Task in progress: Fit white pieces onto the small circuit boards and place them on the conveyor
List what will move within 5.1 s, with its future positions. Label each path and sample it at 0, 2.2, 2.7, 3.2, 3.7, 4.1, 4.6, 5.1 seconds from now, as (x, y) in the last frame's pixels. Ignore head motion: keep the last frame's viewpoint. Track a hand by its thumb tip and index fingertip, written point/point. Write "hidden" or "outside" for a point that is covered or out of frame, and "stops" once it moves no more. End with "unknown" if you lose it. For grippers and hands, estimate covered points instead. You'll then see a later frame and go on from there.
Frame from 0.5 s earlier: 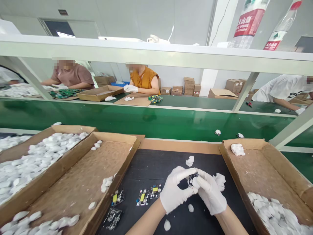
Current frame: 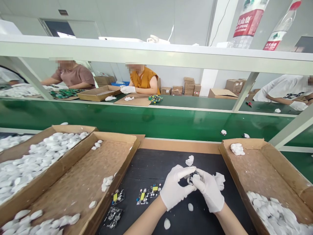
small circuit board: (191, 178) (191, 182) (187, 182) (186, 182) (187, 178) (187, 180) (185, 183) (188, 180)
white putty piece: (196, 179) (193, 184) (191, 182) (188, 182) (190, 178) (190, 179) (188, 183) (192, 182)
left hand: (194, 185)/(195, 170) (198, 196)/(198, 176) (198, 193)/(194, 175) (197, 192)/(196, 175) (197, 187)/(194, 170) (191, 183)/(194, 172) (189, 185)/(196, 176) (200, 198)/(195, 171)
right hand: (188, 179)/(188, 177) (197, 186)/(189, 189) (196, 178)/(184, 187) (188, 179)/(183, 185) (193, 174)/(184, 180) (192, 174)/(183, 182) (190, 179)/(184, 186) (193, 174)/(183, 182)

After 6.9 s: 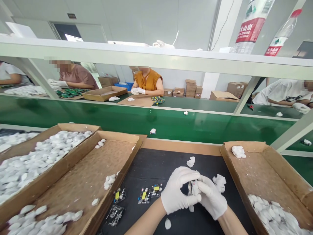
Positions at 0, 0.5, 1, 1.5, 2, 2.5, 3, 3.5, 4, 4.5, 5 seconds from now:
small circuit board: (193, 187) (192, 184) (193, 183) (191, 185) (196, 184) (211, 207) (171, 141) (173, 144) stops
white putty piece: (196, 189) (195, 184) (196, 184) (191, 190) (197, 181) (187, 164) (179, 152) (172, 142) stops
white putty lump: (191, 162) (191, 162) (191, 162) (191, 162) (191, 162) (191, 162) (191, 162) (191, 162) (188, 170) (165, 161) (166, 163)
left hand: (201, 196)/(200, 177) (197, 188)/(200, 177) (197, 192)/(199, 175) (196, 194)/(198, 179) (194, 182)/(197, 170) (194, 179)/(196, 165) (168, 137)/(164, 135) (182, 143)/(180, 135) (186, 174)/(193, 167) (171, 164)/(172, 160) (165, 194)/(171, 191)
right hand: (195, 181)/(195, 191) (192, 180)/(191, 186) (192, 180)/(190, 185) (190, 184)/(188, 189) (197, 172)/(196, 178) unknown

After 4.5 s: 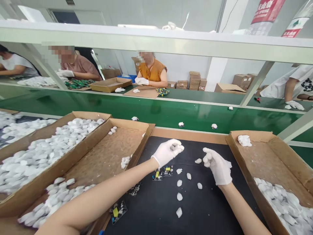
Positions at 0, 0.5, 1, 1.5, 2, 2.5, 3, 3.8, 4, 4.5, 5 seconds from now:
small circuit board with yellow part: (168, 170) (168, 170) (168, 170) (168, 170) (172, 168) (183, 166) (190, 168) (189, 166) (189, 166) (190, 168) (189, 170)
white putty piece: (179, 171) (179, 170) (191, 169) (198, 161) (195, 167) hidden hidden hidden hidden hidden (191, 172)
left hand: (180, 149)/(181, 146) (176, 174)/(181, 173) (188, 168)/(185, 167) (186, 162)/(191, 152) (168, 173)/(170, 166) (190, 173)/(179, 165) (191, 174)/(194, 165) (193, 175)/(188, 164) (192, 173)/(188, 164) (191, 173)/(193, 163) (193, 177)/(198, 166)
right hand: (210, 151)/(204, 150) (198, 157)/(198, 153) (193, 165)/(186, 171) (201, 159)/(197, 152) (193, 165)/(193, 167) (187, 172)/(185, 168) (194, 168)/(188, 156) (193, 170)/(197, 168) (192, 168)/(197, 166) (192, 168)/(193, 150) (191, 168)/(188, 153)

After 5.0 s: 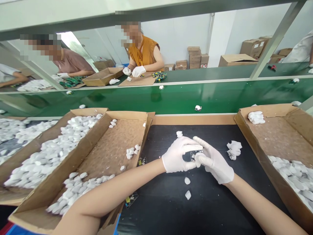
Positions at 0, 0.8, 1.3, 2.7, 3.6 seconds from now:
left hand: (200, 163)/(204, 151) (202, 164)/(200, 154) (203, 161)/(201, 149) (200, 166)/(198, 149) (205, 183)/(206, 154)
right hand: (196, 154)/(193, 138) (196, 162)/(188, 145) (198, 155)/(189, 145) (194, 156)/(191, 157) (197, 157)/(198, 168)

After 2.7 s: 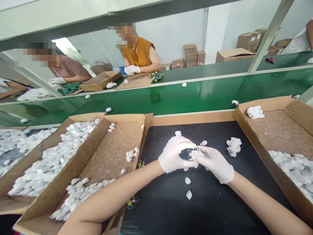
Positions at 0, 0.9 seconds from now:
small circuit board with yellow part: (194, 154) (191, 160)
left hand: (200, 165)/(196, 148) (204, 182)/(204, 153)
right hand: (193, 156)/(189, 156) (194, 157)/(197, 168)

